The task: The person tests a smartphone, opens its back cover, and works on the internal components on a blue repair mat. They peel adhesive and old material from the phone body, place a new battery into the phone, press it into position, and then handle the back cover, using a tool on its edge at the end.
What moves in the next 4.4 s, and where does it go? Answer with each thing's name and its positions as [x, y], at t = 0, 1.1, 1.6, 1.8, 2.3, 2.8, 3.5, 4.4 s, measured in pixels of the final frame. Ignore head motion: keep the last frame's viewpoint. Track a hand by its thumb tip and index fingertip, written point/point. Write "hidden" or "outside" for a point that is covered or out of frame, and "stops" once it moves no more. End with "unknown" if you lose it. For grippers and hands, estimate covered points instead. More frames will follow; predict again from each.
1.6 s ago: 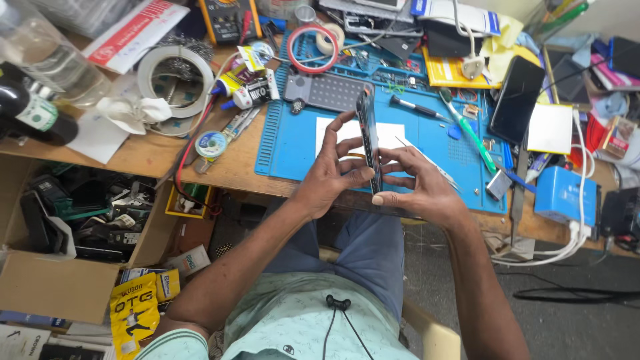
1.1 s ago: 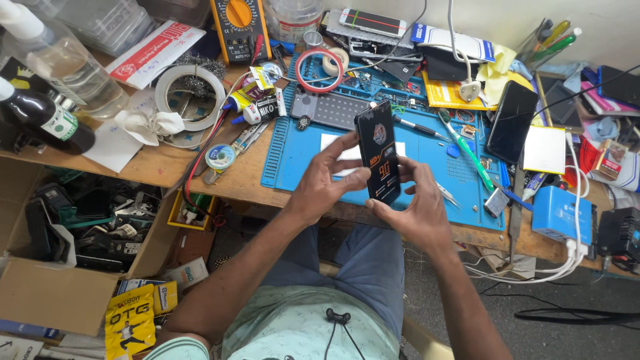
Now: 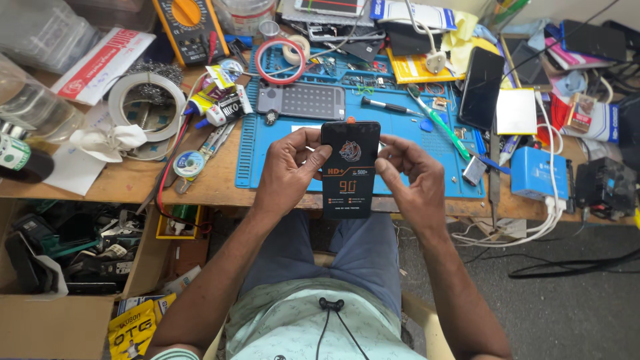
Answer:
smartphone with open back: [349, 170] [350, 191] [347, 188] [350, 188] [348, 186] [348, 166] [505, 130] [477, 110]
white paper sheet: [312, 136] [312, 136] [312, 136] [312, 136] [312, 136] [312, 136] [312, 136] [348, 145]
metal tweezers: [401, 162] [401, 162] [401, 162] [401, 162] [401, 162] [401, 162] [417, 165] [409, 133]
left hand: [330, 150]/[333, 142] [333, 158]/[335, 153] [330, 155]/[331, 150] [331, 162]/[334, 147] [336, 159]/[337, 144] [328, 148]/[325, 119] [391, 144]/[394, 146] [347, 172]/[345, 169]
right hand: [376, 163]/[380, 137] [372, 159]/[373, 144] [367, 198]/[374, 169] [364, 192]/[367, 164] [362, 189]/[361, 164] [370, 209]/[367, 177] [485, 176]/[510, 148] [462, 165]/[488, 138]

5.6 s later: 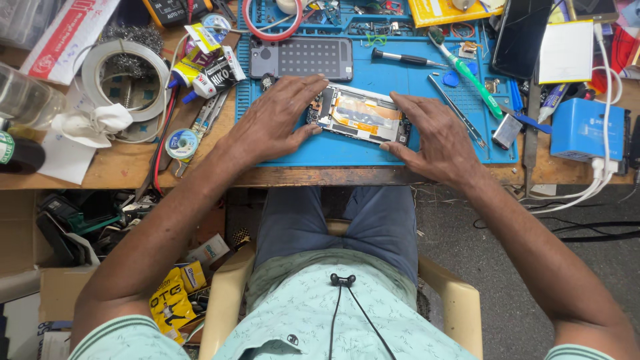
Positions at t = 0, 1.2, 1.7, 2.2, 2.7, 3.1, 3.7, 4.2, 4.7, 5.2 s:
smartphone with open back: [360, 114] [390, 101] [367, 121] [362, 133] [358, 131] [358, 133] [359, 133] [355, 131] stops
white paper sheet: hidden [360, 128] [349, 148] hidden hidden hidden hidden hidden hidden hidden
left hand: [317, 130]/[326, 79] [317, 110]/[315, 89] [317, 130]/[319, 89] [312, 150]/[319, 102] [315, 157]/[315, 102] [315, 161]/[316, 106] [324, 154]/[320, 121] [318, 154]/[317, 120] [322, 156]/[318, 126] [320, 155]/[318, 128]
right hand: [388, 148]/[395, 92] [431, 126]/[432, 85] [402, 145]/[409, 103] [397, 160]/[398, 109] [395, 158]/[389, 99] [396, 162]/[390, 101] [393, 160]/[392, 103] [383, 132]/[376, 123] [346, 141]/[345, 135] [365, 120]/[363, 116]

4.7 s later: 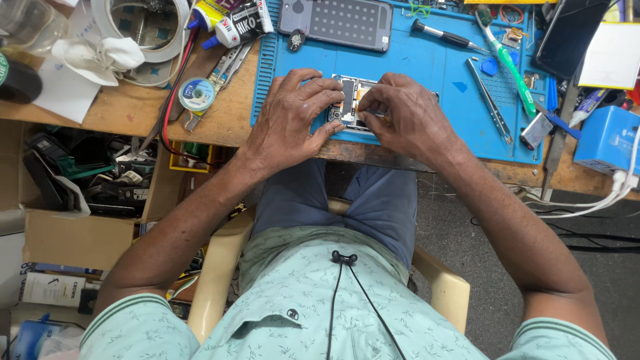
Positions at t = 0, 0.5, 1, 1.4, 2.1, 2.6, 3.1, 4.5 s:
left hand: [340, 130]/[341, 97] [338, 128]/[341, 99] [339, 130]/[342, 100] [341, 130]/[343, 102] [344, 131]/[346, 103] [344, 131]/[346, 102] [344, 130]/[347, 103] [360, 158]/[364, 113]
right hand: [366, 117]/[365, 111] [390, 97]/[389, 93] [384, 114]/[382, 97] [373, 121]/[362, 107] [374, 122]/[361, 109] [376, 125]/[359, 112] [376, 128]/[366, 116] [389, 109]/[364, 95]

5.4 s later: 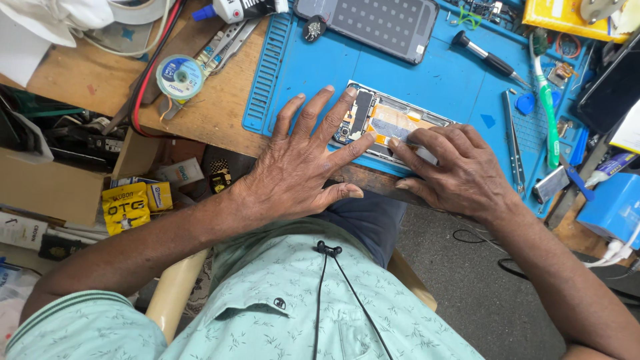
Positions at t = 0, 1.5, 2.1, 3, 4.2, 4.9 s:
left hand: [358, 196]/[372, 136] [348, 181]/[364, 124] [339, 168]/[360, 114] [328, 158]/[359, 117] [326, 154]/[356, 106] [351, 146]/[366, 98]
right hand: [398, 187]/[392, 146] [401, 152]/[385, 129] [389, 173]/[391, 137] [353, 172]/[377, 125] [342, 162]/[371, 121] [420, 118]/[426, 112]

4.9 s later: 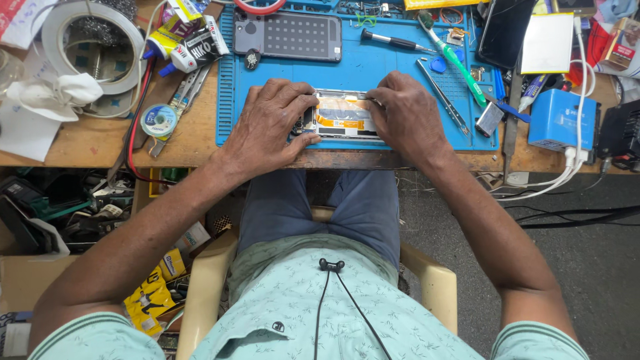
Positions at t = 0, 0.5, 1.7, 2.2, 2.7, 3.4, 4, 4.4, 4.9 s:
right hand: [367, 106]/[371, 100] [368, 106]/[373, 99] [367, 127]/[372, 117] [353, 115]/[362, 112] [361, 123]/[360, 111] [372, 121]/[374, 119] [364, 123]/[357, 113] [351, 122]/[342, 106] [333, 115]/[338, 106]

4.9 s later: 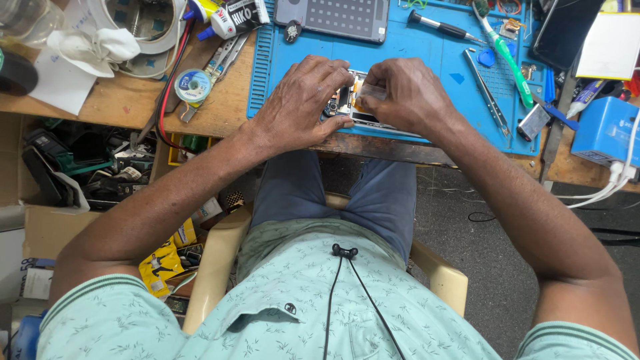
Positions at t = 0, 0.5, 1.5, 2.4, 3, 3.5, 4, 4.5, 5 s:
left hand: [348, 125]/[347, 81] [334, 135]/[350, 101] [351, 155]/[353, 107] [324, 135]/[351, 98] [343, 146]/[350, 108] [332, 136]/[345, 100] [320, 126]/[349, 97] [324, 124]/[349, 97] [326, 128]/[348, 98]
right hand: [367, 100]/[373, 91] [367, 105]/[373, 95] [373, 109]/[373, 86] [364, 103]/[370, 92] [378, 113]/[368, 104] [375, 146]/[354, 111] [378, 121]/[352, 107] [390, 127]/[363, 114] [374, 153]/[364, 118]

